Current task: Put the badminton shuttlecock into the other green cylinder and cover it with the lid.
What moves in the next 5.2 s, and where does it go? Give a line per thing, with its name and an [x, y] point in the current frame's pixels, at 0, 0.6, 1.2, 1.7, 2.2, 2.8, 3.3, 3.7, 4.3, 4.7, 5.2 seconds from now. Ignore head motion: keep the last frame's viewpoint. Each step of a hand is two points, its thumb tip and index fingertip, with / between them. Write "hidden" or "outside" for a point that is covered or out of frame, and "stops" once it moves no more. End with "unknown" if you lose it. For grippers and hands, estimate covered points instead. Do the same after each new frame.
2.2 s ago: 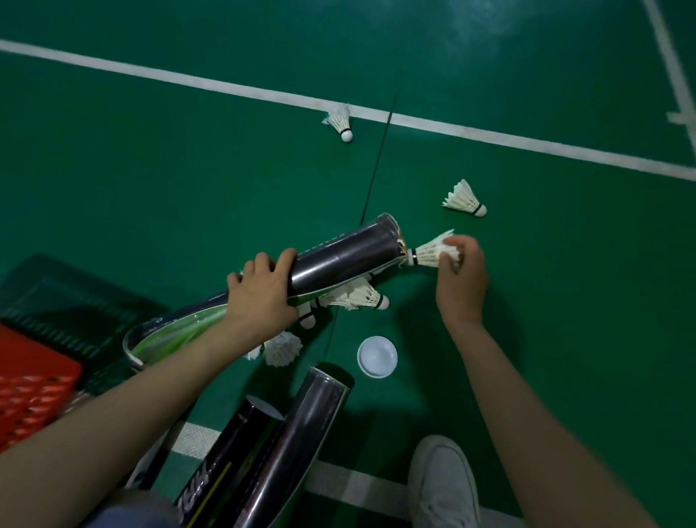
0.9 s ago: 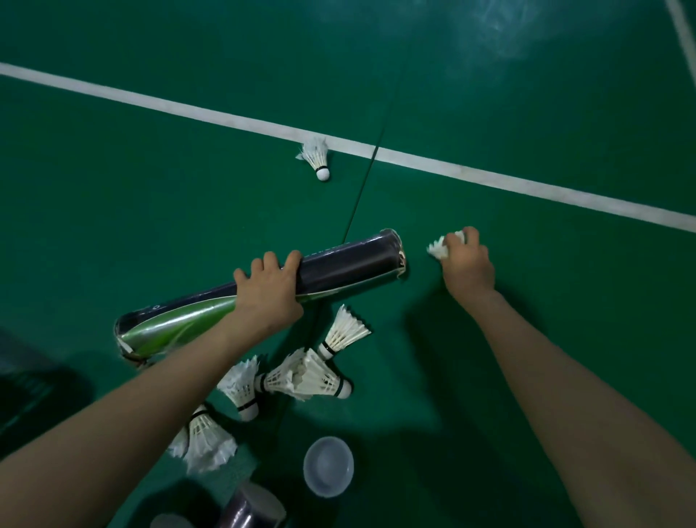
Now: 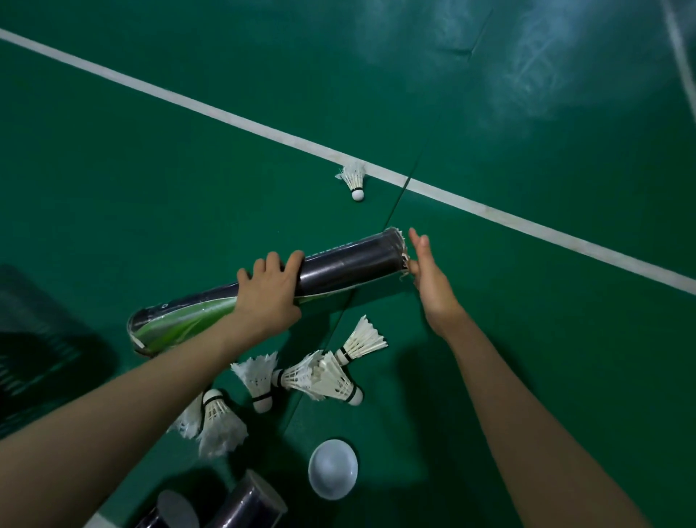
green and black shuttlecock tube: [269, 290] [253, 274] [259, 271] [254, 294] [165, 404] [126, 414] [124, 408] [146, 396] [180, 385] [166, 395] [141, 398]
white shuttlecock: [353, 180] [353, 180] [361, 187] [400, 268] [417, 340] [309, 367] [312, 353] [325, 337] [334, 364] hidden hidden
white shuttlecock: [361, 341] [361, 341] [361, 341] [361, 341] [361, 341] [361, 341] [361, 341] [364, 350] [374, 397] [341, 383] hidden
left hand: [296, 304]/[299, 251] [292, 287]/[278, 241] [288, 287]/[277, 241] [283, 317]/[284, 261] [202, 435]/[223, 351] [188, 452]/[207, 355] [199, 427]/[197, 361] [220, 412]/[220, 334] [222, 428]/[239, 337] [208, 447]/[233, 340] [216, 425]/[227, 332]
right hand: [423, 238]/[408, 230] [358, 196]/[356, 185] [368, 188]/[362, 182] [401, 261]/[403, 249] [431, 332]/[439, 317] [294, 378]/[301, 348] [367, 360]/[393, 330] [365, 346]/[373, 358] [397, 388]/[393, 374] [363, 396]/[364, 361] [360, 389]/[349, 361]

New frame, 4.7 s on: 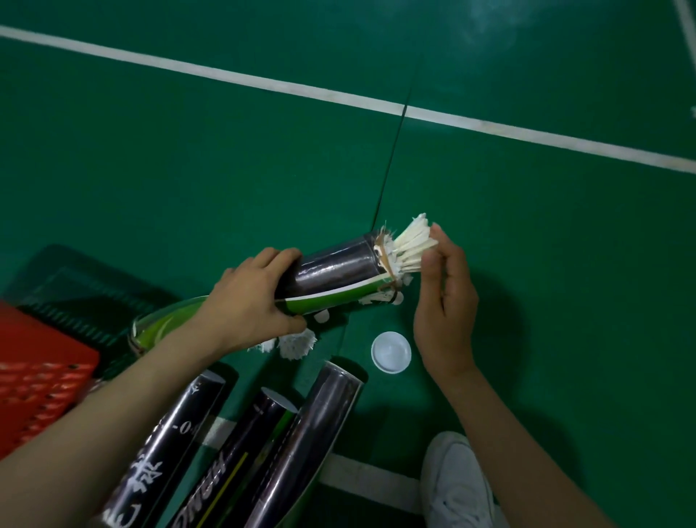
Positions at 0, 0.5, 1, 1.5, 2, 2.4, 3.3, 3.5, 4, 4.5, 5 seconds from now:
green and black shuttlecock tube: [264, 294] [244, 300] [223, 294] [207, 320] [243, 306] [253, 305] [207, 312] [208, 317] [243, 310] [233, 313] [178, 326]
white shuttlecock: [383, 295] [383, 295] [372, 280] [425, 282] [413, 255] [385, 256] hidden hidden hidden hidden hidden
white shuttlecock: [356, 294] [356, 294] [356, 294] [356, 294] [356, 294] [356, 294] [371, 295] [412, 259] [387, 270] [372, 246] [303, 239]
left hand: [308, 323]/[303, 249] [306, 313]/[297, 243] [286, 297]/[258, 244] [284, 330]/[270, 272] [295, 329]/[287, 268] [302, 331]/[298, 263] [274, 321]/[259, 259] [272, 326]/[261, 264] [294, 333]/[290, 260] [292, 333]/[285, 262] [250, 322]/[227, 273]
right hand: [428, 252]/[423, 229] [421, 255]/[407, 239] [377, 300]/[362, 259] [409, 299]/[429, 296] [413, 258]/[422, 246] [387, 261]/[390, 222] [374, 292]/[372, 283] [410, 265]/[434, 233] [406, 252]/[395, 241] [370, 253]/[370, 220] [320, 311]/[313, 273]

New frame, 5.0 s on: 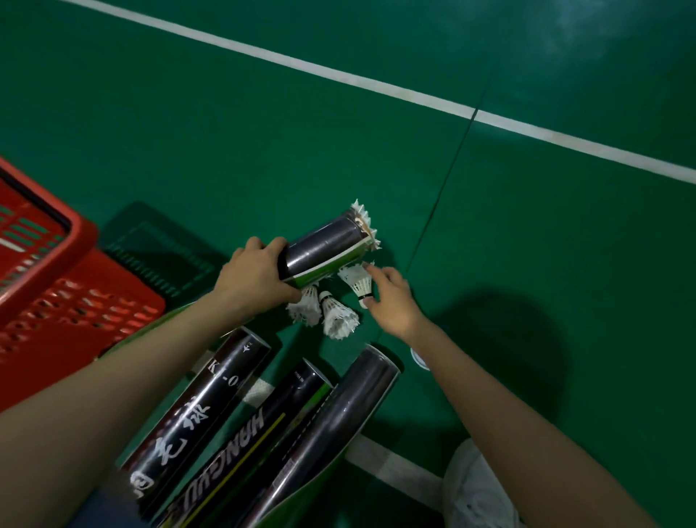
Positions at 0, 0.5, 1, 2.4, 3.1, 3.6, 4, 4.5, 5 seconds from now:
green and black shuttlecock tube: [241, 285] [240, 292] [299, 299] [223, 304] [208, 308] [232, 305] [266, 296] [261, 292] [219, 298]
white shuttlecock: [358, 282] [399, 263] [443, 250] hidden hidden hidden hidden hidden hidden
white shuttlecock: [338, 316] [338, 316] [338, 316] [338, 316] [360, 318] [409, 269] [406, 260] hidden hidden
left hand: [305, 293]/[290, 244] [299, 304]/[290, 255] [338, 320]/[340, 258] [294, 314]/[290, 262] [280, 314]/[275, 264] [296, 320]/[299, 267] [315, 319]/[321, 259] [312, 317]/[317, 253] [270, 302]/[249, 257]
right hand: [367, 296]/[365, 259] [414, 260]/[421, 268] [448, 245]/[448, 253] [379, 283]/[379, 272] [383, 297]/[374, 298] [425, 275]/[425, 270] [398, 266]/[406, 246] [351, 291]/[386, 231] [340, 300]/[344, 283]

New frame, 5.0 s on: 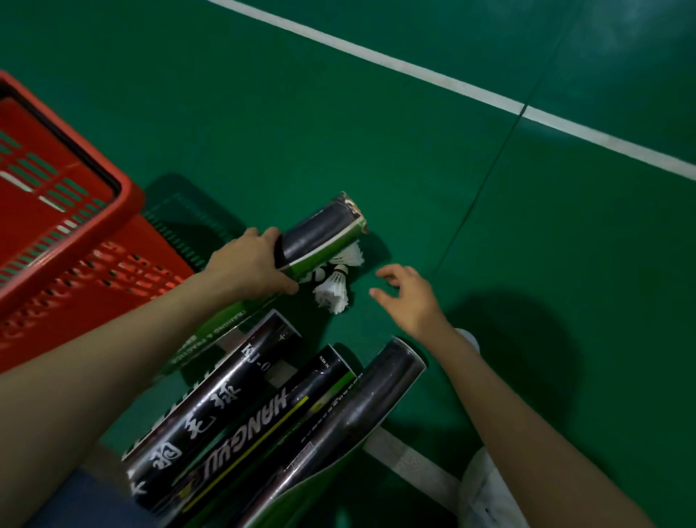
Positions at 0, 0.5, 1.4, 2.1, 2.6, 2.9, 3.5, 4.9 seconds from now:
green and black shuttlecock tube: [252, 274] [231, 283] [307, 284] [272, 281] [214, 281] [221, 283] [322, 287] [183, 311]
white shuttlecock: [333, 290] [343, 303] [459, 256] hidden hidden hidden hidden hidden
white shuttlecock: [348, 256] [348, 256] [348, 256] [343, 254] [341, 253] [369, 260] [462, 256] hidden
left hand: [302, 284]/[284, 236] [278, 291]/[262, 245] [339, 308]/[349, 249] [315, 305]/[319, 247] [262, 291]/[243, 239] [265, 298]/[254, 249] [359, 312]/[367, 251] [236, 298]/[217, 261]
right hand: [371, 289]/[375, 273] [334, 310]/[346, 290] [464, 236]/[462, 242] [383, 251]/[397, 220] [340, 270]/[336, 253] [369, 262]/[363, 257] [433, 266]/[463, 216] [322, 279]/[310, 262]

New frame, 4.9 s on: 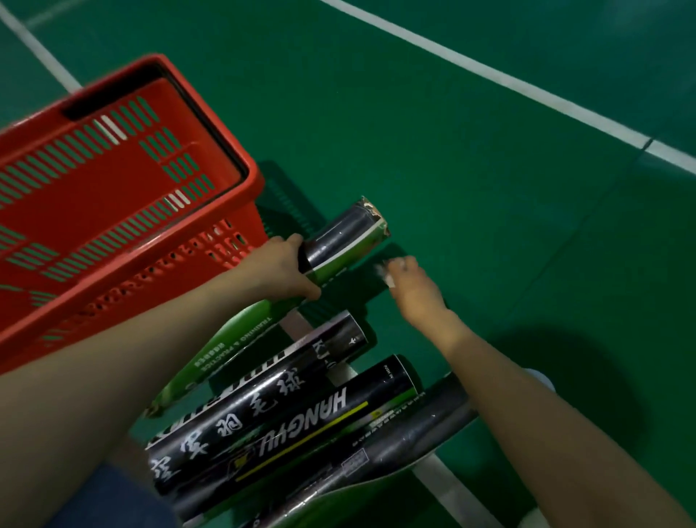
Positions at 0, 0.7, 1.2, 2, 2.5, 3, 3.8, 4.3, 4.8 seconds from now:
green and black shuttlecock tube: [270, 294] [421, 302] [445, 299] [382, 293] [386, 294] [418, 300] [418, 284] [448, 354] [365, 406]
white round plastic lid: [541, 380] [541, 380] [541, 380] [541, 380] [540, 385] [621, 305] [676, 269] hidden hidden
white shuttlecock: [387, 273] [626, 288] [651, 287] hidden hidden hidden hidden hidden hidden
left hand: [319, 291]/[305, 253] [447, 335]/[463, 272] [481, 338]/[490, 270] [434, 326]/[447, 268] [428, 324]/[441, 267] [455, 346]/[464, 286] [480, 329]/[486, 256] [544, 388]/[535, 261] [437, 446]/[437, 340]
right hand: [395, 288]/[386, 268] [583, 294]/[576, 300] [557, 310]/[593, 273] [542, 348]/[561, 326] [526, 397]/[533, 354] [591, 301]/[608, 259] [569, 271]/[638, 190] [684, 195]/[635, 198] [548, 294]/[519, 297]

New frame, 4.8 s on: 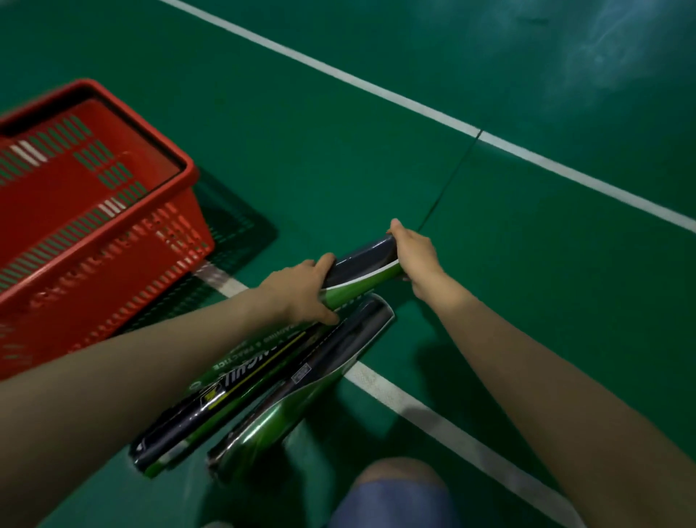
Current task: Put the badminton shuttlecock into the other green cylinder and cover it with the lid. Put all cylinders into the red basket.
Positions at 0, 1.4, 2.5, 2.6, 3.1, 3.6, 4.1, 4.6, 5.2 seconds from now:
green and black shuttlecock tube: [296, 310] [41, 301] outside outside outside outside outside outside outside
white round plastic lid: hidden [180, 221] [233, 158] [222, 141] [75, 93] [99, 134] [124, 175] [118, 174] [110, 174]
black and white tube with Chinese lettering: hidden [202, 354] [257, 261] [238, 257] [88, 184] [58, 203] [74, 207] [10, 211] [70, 271]
left hand: [342, 317]/[336, 258] [158, 308]/[137, 241] [157, 238]/[144, 148] [144, 220]/[127, 126] [41, 177]/[6, 100] [73, 204]/[52, 156] [70, 229]/[78, 204] [1, 265]/[7, 203] [63, 296]/[61, 260]
right hand: [394, 217]/[387, 228] [227, 346]/[203, 323] [271, 285]/[249, 223] [257, 278]/[232, 215] [123, 202]/[85, 144] [87, 216]/[60, 177] [97, 218]/[66, 190] [41, 228]/[8, 190] [122, 255]/[100, 235]

